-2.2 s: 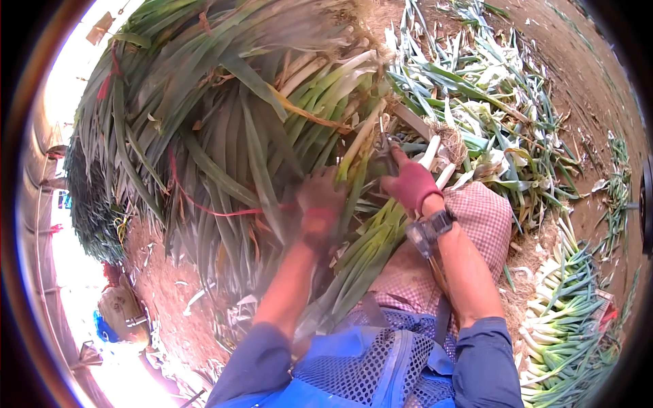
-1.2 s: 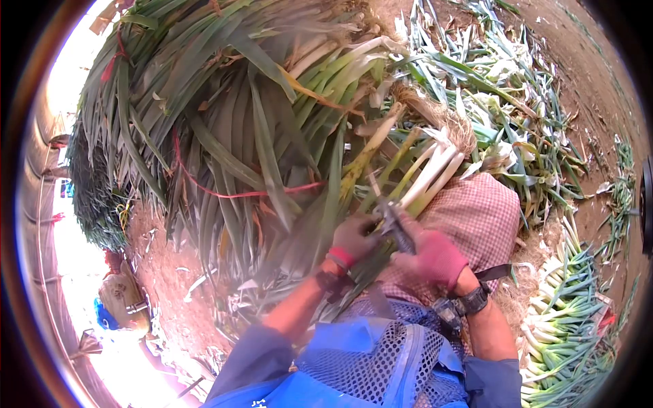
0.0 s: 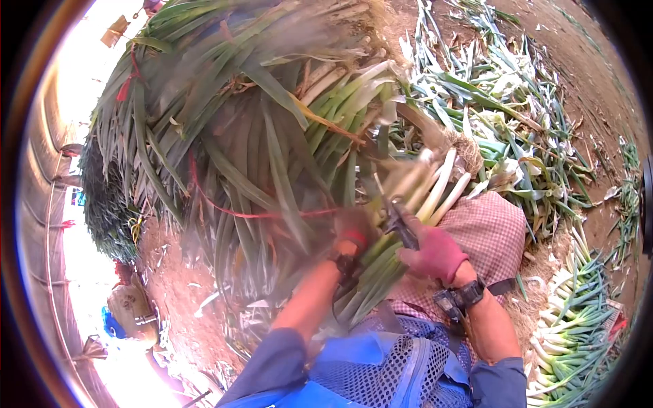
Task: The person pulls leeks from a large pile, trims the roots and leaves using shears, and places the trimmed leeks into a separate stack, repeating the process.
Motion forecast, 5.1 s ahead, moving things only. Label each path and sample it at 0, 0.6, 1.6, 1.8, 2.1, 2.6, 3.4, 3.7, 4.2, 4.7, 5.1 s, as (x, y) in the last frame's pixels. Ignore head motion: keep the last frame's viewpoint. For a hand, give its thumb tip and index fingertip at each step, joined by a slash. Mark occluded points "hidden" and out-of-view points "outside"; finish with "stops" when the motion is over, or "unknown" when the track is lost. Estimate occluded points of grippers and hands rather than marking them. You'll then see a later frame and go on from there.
dark metal trimming tool: (396, 217) (395, 215) (398, 232) (398, 235) (401, 246) (413, 250) (419, 243) (419, 245) (360, 218) (362, 151) (372, 255)
leek with tan stalk: (383, 206) (381, 226) stops
leek with yellow leaf: hidden hidden hidden hidden hidden (295, 171) (353, 164) (315, 189) (319, 198) (318, 175) (323, 179)
left hand: (371, 223)/(359, 217) (263, 150)/(228, 130) (271, 172)/(272, 168) (287, 181)/(262, 156) (284, 139)/(242, 115) (269, 136)/(263, 131) (337, 244)/(333, 233) (319, 293)/(306, 274) (323, 248)/(302, 228) (328, 179)/(304, 167) (333, 189)/(312, 179)
right hand: (407, 247)/(410, 206) (401, 246)/(405, 196) (407, 270)/(408, 218) (406, 271)/(409, 219) (410, 284)/(414, 234) (420, 287)/(426, 235) (421, 281)/(426, 228) (427, 289)/(429, 233) (376, 257)/(372, 204) (372, 182)/(373, 132) (387, 283)/(380, 237)

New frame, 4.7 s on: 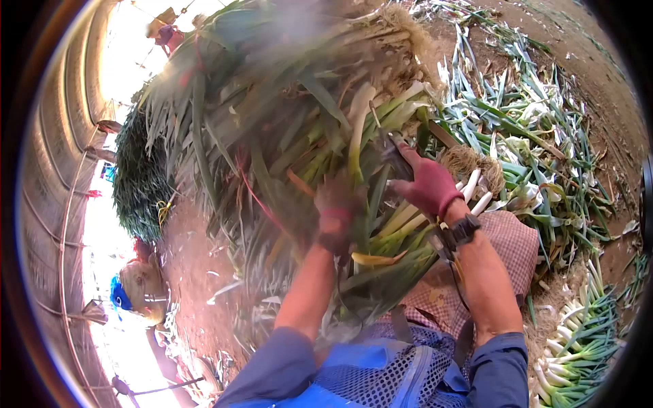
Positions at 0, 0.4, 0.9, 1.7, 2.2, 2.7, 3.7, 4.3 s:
dark metal trimming tool: (394, 156) (393, 248) (395, 212) (414, 232) (444, 220) (395, 218) (382, 224) (395, 211)
leek with yellow leaf: (355, 168) (358, 174) (361, 175) (382, 182) (425, 219) stops
slender leek: hidden hidden hidden hidden hidden (333, 152) (352, 174) (357, 177)
left hand: (361, 181)/(342, 168) (365, 190)/(347, 180) (362, 192)/(348, 179) (390, 197)/(376, 187) (424, 232)/(420, 219) (332, 169)/(321, 154) (344, 190)/(337, 180) (350, 197)/(342, 183)
right hand: (400, 183)/(404, 141) (402, 275)/(402, 233) (400, 245)/(405, 202) (424, 266)/(430, 220) (442, 252)/(453, 209) (399, 255)/(407, 205) (386, 252)/(393, 209) (400, 237)/(406, 194)

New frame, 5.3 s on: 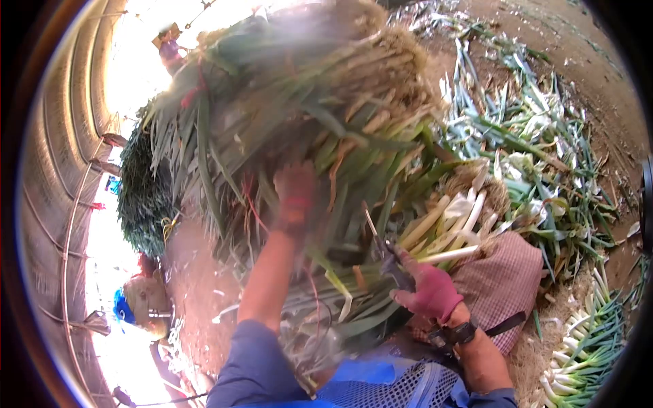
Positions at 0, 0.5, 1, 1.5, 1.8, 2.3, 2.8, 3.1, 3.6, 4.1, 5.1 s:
dark metal trimming tool: (391, 262) (395, 267) (409, 273) (401, 262) (408, 220) (403, 233) (434, 233) (421, 243) (420, 216) (425, 211) (410, 246)
leek with cream stalk: hidden (353, 190) (354, 189) (371, 193) (377, 193) (386, 192) (430, 232) (430, 232) hidden hidden hidden
leek with pale green neck: hidden hidden hidden hidden hidden hidden (378, 185) (378, 185) (375, 200) (377, 205) (404, 206)
left hand: (311, 176)/(308, 166) (343, 202)/(332, 194) (371, 186)/(360, 185) (370, 204)/(362, 202) (371, 202)/(362, 201) (373, 211)/(365, 210) (357, 198)/(343, 180) (346, 212)/(339, 197) (354, 265)/(343, 254) (357, 256)/(349, 245) (394, 242)/(385, 228)
right hand: (397, 294)/(400, 246) (401, 300)/(402, 250) (410, 302)/(416, 248) (406, 293)/(410, 245) (408, 246)/(417, 206) (411, 262)/(418, 218) (430, 267)/(441, 218) (418, 275)/(429, 230) (417, 242)/(429, 201) (421, 232)/(434, 199) (411, 270)/(420, 228)

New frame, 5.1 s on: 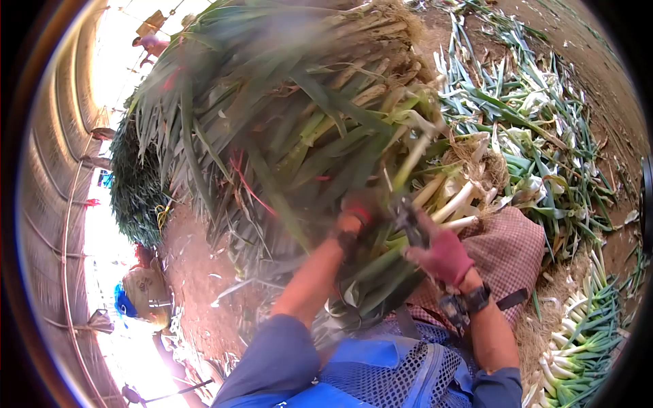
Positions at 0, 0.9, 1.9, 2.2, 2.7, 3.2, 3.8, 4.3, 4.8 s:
dark metal trimming tool: (408, 220) (383, 239) (380, 231) (358, 223) (385, 168) (391, 190) (402, 242) (407, 185) (431, 193)
leek with pale green neck: (400, 178) (388, 197) (388, 197) (388, 197) (388, 197) (388, 197) (388, 197) (388, 197) hidden
thick leek: hidden (304, 142) (317, 151) (320, 151) (326, 150) (328, 171) (357, 158) (360, 174) (409, 206)
left hand: (390, 216)/(381, 201) (303, 159)/(292, 141) (317, 173)/(301, 156) (322, 178)/(305, 161) (317, 172)/(304, 161) (321, 199)/(310, 182) (355, 179)/(346, 162) (358, 194)/(348, 177) (396, 226)/(388, 216)
right hand: (410, 247)/(418, 201) (391, 273)/(394, 222) (382, 271)/(387, 220) (361, 253)/(369, 206) (383, 195)/(396, 156) (391, 213)/(402, 171) (408, 276)/(417, 223) (409, 216)/(418, 171) (434, 225)/(442, 179)

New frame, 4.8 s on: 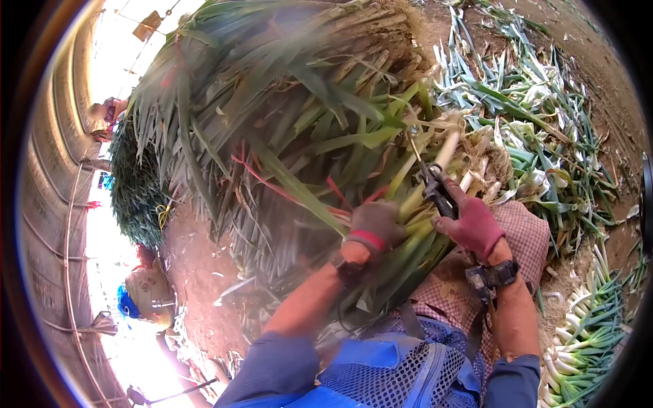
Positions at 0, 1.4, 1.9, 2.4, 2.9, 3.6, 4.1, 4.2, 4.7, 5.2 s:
dark metal trimming tool: (435, 188) (432, 201) (433, 155) (436, 159) (434, 191) (395, 212) (394, 214) (401, 208) (391, 212) (388, 226)
long thin leek: hidden (399, 173) (401, 173) (403, 174) (396, 163) (390, 147) stops
thick leafy leek: hidden hidden hidden hidden hidden hidden hidden hidden (318, 134) (309, 176)
left hand: (399, 221)/(391, 212) (352, 203)/(346, 183) (353, 204)/(347, 183) (353, 210)/(347, 189) (348, 249)/(345, 228) (312, 124)/(302, 119) (334, 188)/(329, 188) (334, 192)/(329, 189) (302, 145)/(297, 131) (307, 197)/(299, 190)
right hand: (438, 220)/(446, 173) (428, 228)/(439, 187) (431, 172)/(443, 146) (433, 177)/(448, 152) (432, 222)/(443, 177) (399, 247)/(409, 195) (401, 249)/(409, 195) (403, 247)/(413, 192) (395, 251)/(401, 197) (399, 260)/(404, 205)

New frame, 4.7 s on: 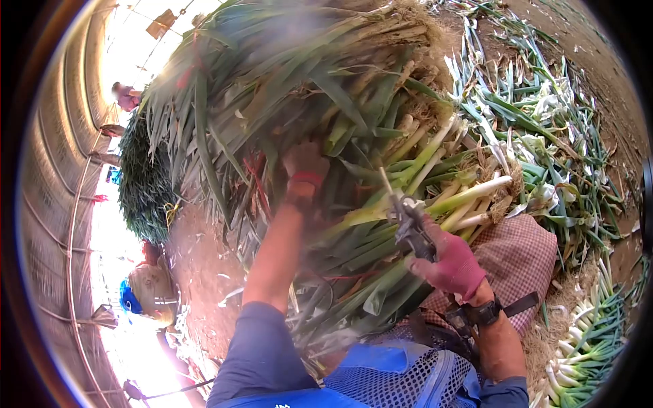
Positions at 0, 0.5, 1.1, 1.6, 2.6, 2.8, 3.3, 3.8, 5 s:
dark metal trimming tool: (409, 224) (406, 238) (396, 232) (402, 183) (400, 221) (411, 229) (444, 220) (408, 245) (435, 242)
thick leafy leek: (336, 143) (327, 185) (344, 190) (352, 190) (361, 206) (401, 222) (434, 236) stops
leek with dry roots: hidden hidden hidden hidden hidden hidden hidden (354, 94) (433, 147)
left hand: (320, 153)/(315, 138) (325, 205)/(316, 198) (343, 214)/(338, 210) (349, 224)/(347, 218) (362, 243)/(359, 238) (383, 272)/(375, 262) (360, 192)/(356, 172) (360, 107)/(348, 83) (431, 127)/(419, 119)
right hand: (412, 263)/(419, 210) (415, 271)/(422, 218) (401, 268)/(407, 219) (404, 211)/(414, 168) (408, 252)/(408, 203) (418, 262)/(422, 213) (443, 243)/(456, 199) (416, 276)/(425, 225) (434, 270)/(445, 222)

